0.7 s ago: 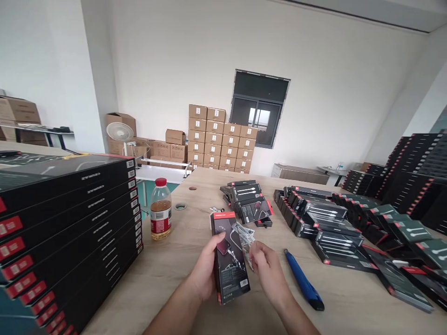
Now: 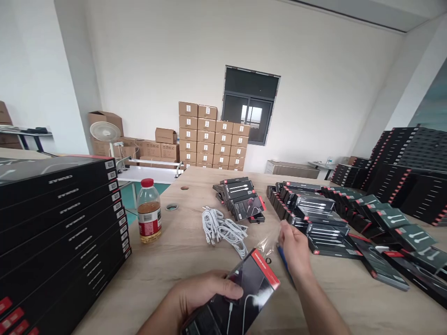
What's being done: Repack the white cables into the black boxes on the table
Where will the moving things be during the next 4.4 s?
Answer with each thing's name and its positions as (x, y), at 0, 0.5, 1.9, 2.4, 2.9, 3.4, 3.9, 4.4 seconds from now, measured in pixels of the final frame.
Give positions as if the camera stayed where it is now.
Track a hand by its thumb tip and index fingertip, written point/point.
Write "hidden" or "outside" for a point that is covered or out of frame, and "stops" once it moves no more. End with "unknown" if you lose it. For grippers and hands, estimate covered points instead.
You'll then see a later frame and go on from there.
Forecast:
black cable box with red stripe: (234, 300) (225, 275) (212, 238) (211, 250) (224, 263) (226, 269) stops
clear plastic wrap: (269, 244) (256, 256) (247, 299) (243, 248) (249, 296) stops
left hand: (242, 290)/(248, 293) (229, 259)/(244, 266) (201, 224)/(207, 226) (211, 233)/(212, 229) (220, 231)/(234, 237) (225, 236)/(234, 238) (227, 237)/(238, 241) (229, 236)/(238, 239)
right hand: (275, 222)/(281, 242) (262, 237)/(267, 247) (263, 287)/(265, 300) (263, 245)/(275, 255) (251, 237)/(252, 241) (223, 262)/(230, 239) (231, 255)/(229, 246) (225, 275)/(228, 251)

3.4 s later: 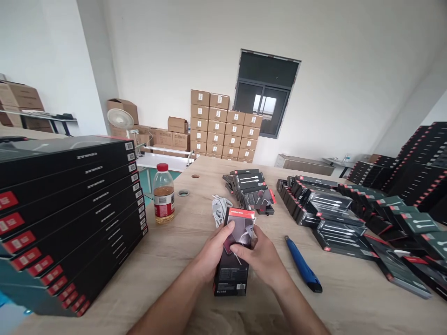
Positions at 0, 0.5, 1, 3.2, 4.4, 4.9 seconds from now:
black cable box with red stripe: (235, 252) (237, 253) (237, 251) (236, 248) (231, 229) (232, 228)
left hand: (235, 221)/(243, 224) (237, 223)/(247, 228) (239, 222)/(247, 226) (240, 252)/(241, 230) (235, 222)/(235, 232) (238, 246)/(240, 227)
right hand: (232, 246)/(239, 225) (240, 240)/(238, 232) (234, 257)/(237, 237) (332, 295)/(327, 273) (230, 258)/(228, 256) (229, 254)/(227, 250)

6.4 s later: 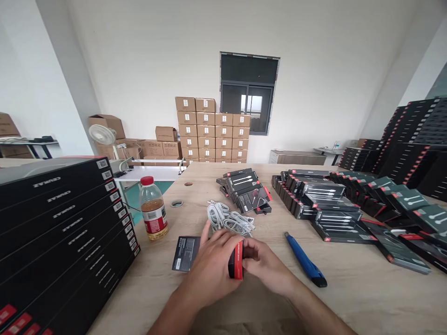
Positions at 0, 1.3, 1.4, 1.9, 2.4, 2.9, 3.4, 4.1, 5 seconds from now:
black cable box with red stripe: (208, 256) (202, 256) (202, 256) (199, 253) (193, 253) (188, 263) (178, 273) (194, 259) (204, 256)
coiled white cable: hidden hidden hidden hidden (245, 242) (237, 253) (257, 231) stops
black inner tray: hidden (239, 248) (240, 248) (239, 242) (248, 235) (245, 248) (239, 254) (235, 244) (240, 241)
left hand: (235, 271)/(249, 246) (228, 260)/(240, 238) (227, 261)/(239, 239) (228, 255)/(238, 231) (222, 252)/(232, 222) (222, 268)/(231, 235) (216, 278)/(224, 241) (227, 260)/(235, 221) (234, 258)/(236, 219)
right hand: (240, 264)/(233, 255) (242, 252)/(242, 231) (243, 254)/(240, 232) (239, 250)/(231, 241) (263, 228)/(264, 231) (251, 243)/(249, 247) (270, 220)/(268, 219) (243, 241)/(238, 234) (251, 239)/(243, 238)

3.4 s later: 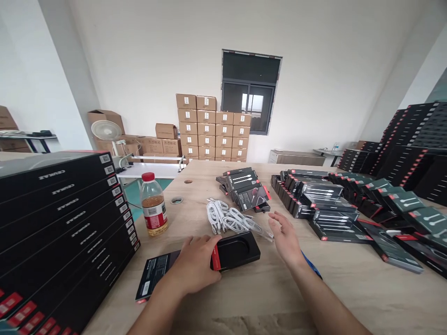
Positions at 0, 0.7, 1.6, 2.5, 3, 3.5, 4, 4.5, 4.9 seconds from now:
black cable box with red stripe: (178, 268) (194, 254) (204, 251) (200, 252) (207, 252) (208, 250) (204, 252) (210, 247) (210, 249)
black inner tray: (238, 250) (234, 240) (239, 238) (236, 236) (239, 232) (241, 231) (239, 226) (242, 225) (242, 228)
left hand: (215, 274)/(224, 238) (226, 256)/(235, 218) (233, 254)/(236, 216) (233, 258)/(231, 211) (231, 257)/(233, 215) (229, 251)/(233, 226) (228, 246)/(229, 216) stops
right hand: (269, 219)/(267, 217) (243, 238)/(237, 231) (251, 236)/(243, 235) (248, 240)/(240, 233) (250, 235)/(247, 233) (251, 232)/(250, 232) (249, 233)/(246, 227) (253, 238)/(254, 223) (255, 249)/(254, 227)

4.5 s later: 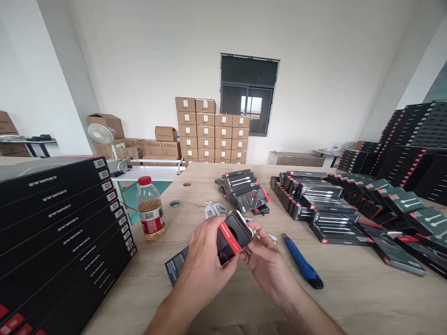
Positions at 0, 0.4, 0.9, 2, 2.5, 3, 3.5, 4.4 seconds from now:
black cable box with red stripe: (206, 253) (206, 255) (203, 249) (201, 251) (203, 251) (205, 256) (209, 253) (242, 260)
black inner tray: (239, 229) (239, 233) (242, 238) (243, 240) (247, 247) (249, 245) (238, 230) (242, 234)
left hand: (228, 251)/(227, 220) (228, 251)/(229, 222) (226, 256)/(233, 224) (219, 257)/(237, 228) (216, 265)/(237, 235) (216, 268)/(238, 228) (224, 250)/(220, 213) (222, 243)/(225, 230)
right hand: (250, 243)/(252, 227) (253, 254)/(252, 232) (252, 238)/(244, 224) (254, 237)/(245, 224) (254, 244)/(255, 252) (257, 236)/(254, 250) (257, 241)/(253, 224) (259, 243)/(255, 237)

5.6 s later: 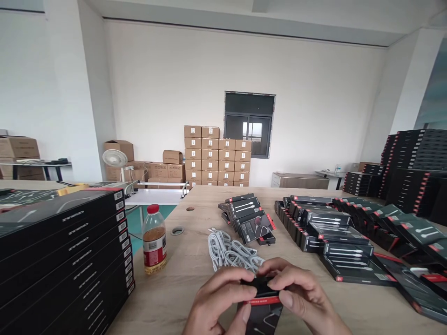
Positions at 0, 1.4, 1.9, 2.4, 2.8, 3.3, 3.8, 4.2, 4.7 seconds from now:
black cable box with red stripe: (260, 312) (18, 209) (14, 210) stops
blue utility knife: (325, 302) (325, 302) (325, 302) (325, 302) (325, 302) (325, 302) (318, 307) (298, 276) (252, 285)
black cable box with red stripe: (256, 228) (256, 228) (256, 228) (256, 228) (259, 226) (256, 210) (206, 252) (214, 259) (222, 256)
left hand: (243, 304)/(260, 296) (37, 218)/(62, 194) unknown

